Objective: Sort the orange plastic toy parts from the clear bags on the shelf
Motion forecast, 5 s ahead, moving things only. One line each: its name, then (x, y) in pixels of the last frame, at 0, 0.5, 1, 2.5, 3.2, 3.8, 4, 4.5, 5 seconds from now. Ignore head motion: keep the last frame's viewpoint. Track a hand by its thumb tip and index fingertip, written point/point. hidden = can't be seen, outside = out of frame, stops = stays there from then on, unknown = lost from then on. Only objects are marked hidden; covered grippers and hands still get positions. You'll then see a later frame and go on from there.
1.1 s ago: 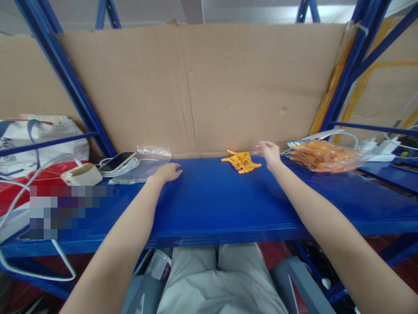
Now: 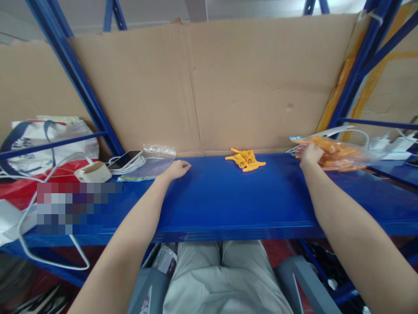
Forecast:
clear bag with colorful header: (323, 147) (273, 141) (237, 155) (224, 151) (230, 158) (225, 157) stops
left hand: (189, 166)/(192, 168) (192, 164)/(195, 161) (217, 172)/(218, 162) (207, 162)/(210, 159) (209, 165)/(211, 165) (208, 162)/(207, 159) (209, 161)/(207, 157) (214, 167)/(216, 163) (207, 159)/(209, 161)
right hand: (308, 145)/(300, 144) (263, 139)/(259, 141) (234, 161)/(239, 170) (234, 155)/(234, 157) (239, 165)/(230, 159) (234, 156)/(235, 162) (238, 152)/(238, 158) (239, 149)/(242, 155) unknown

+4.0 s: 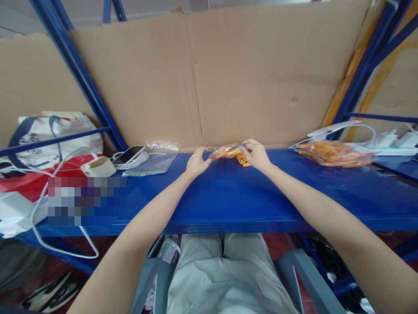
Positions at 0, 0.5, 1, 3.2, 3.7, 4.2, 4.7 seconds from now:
left hand: (211, 156)/(209, 152) (216, 162)/(218, 158) (209, 155)/(211, 157) (215, 151)/(214, 153) (216, 157)/(215, 156) (214, 152)/(213, 152) (213, 148)/(213, 146)

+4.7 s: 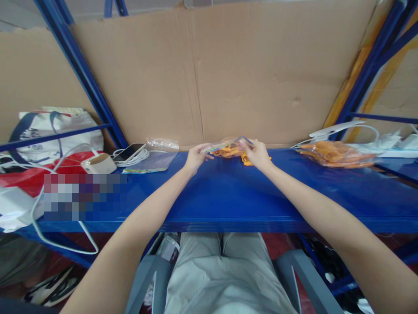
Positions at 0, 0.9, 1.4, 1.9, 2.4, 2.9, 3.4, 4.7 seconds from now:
clear bag with colorful header: (227, 148) (228, 134) (218, 124) (224, 151) (229, 150) (224, 158) (226, 161) (230, 151)
left hand: (214, 147)/(213, 145) (198, 130)/(209, 133) (195, 131)/(211, 141) (214, 149)/(210, 150) (215, 151)/(211, 156) (206, 136)/(207, 150) (207, 142)/(207, 152) (212, 144)/(204, 155)
right hand: (236, 140)/(234, 145) (245, 134)/(241, 121) (235, 141)/(228, 135) (238, 144)/(239, 142) (248, 142)/(249, 145) (243, 146)/(242, 147) (243, 142)/(246, 147) (253, 140)/(256, 143)

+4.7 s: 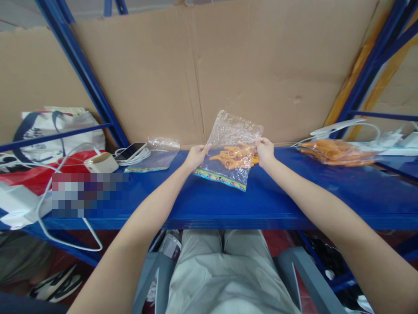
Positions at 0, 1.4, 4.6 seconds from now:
clear bag with colorful header: (231, 149) (239, 127) (154, 153)
left hand: (213, 142)/(206, 153) (216, 158)/(234, 152) (231, 155)/(232, 153)
right hand: (254, 139)/(256, 141) (268, 129)/(268, 130) (326, 148)/(307, 142)

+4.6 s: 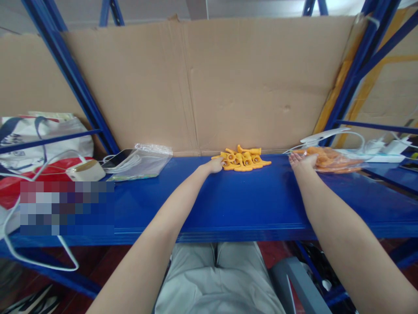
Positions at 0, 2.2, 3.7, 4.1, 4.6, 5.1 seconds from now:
clear bag of orange toy parts: (329, 158) (236, 147) (211, 153) stops
left hand: (225, 163)/(226, 160) (212, 162)/(213, 144) (191, 155)/(197, 153) (200, 151)/(202, 152) (206, 147)/(204, 154) (201, 144)/(202, 148)

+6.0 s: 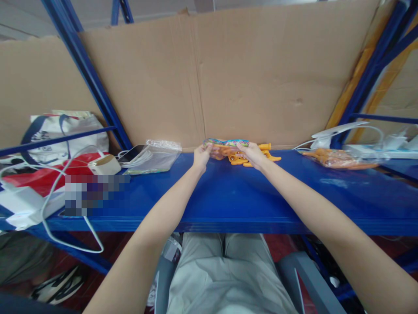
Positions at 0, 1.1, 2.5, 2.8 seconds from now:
left hand: (214, 141)/(214, 146) (215, 141)/(215, 145) (218, 148)/(217, 148) (213, 150)/(214, 149)
right hand: (232, 143)/(231, 145) (232, 146)/(237, 146) (234, 146)/(239, 149) unknown

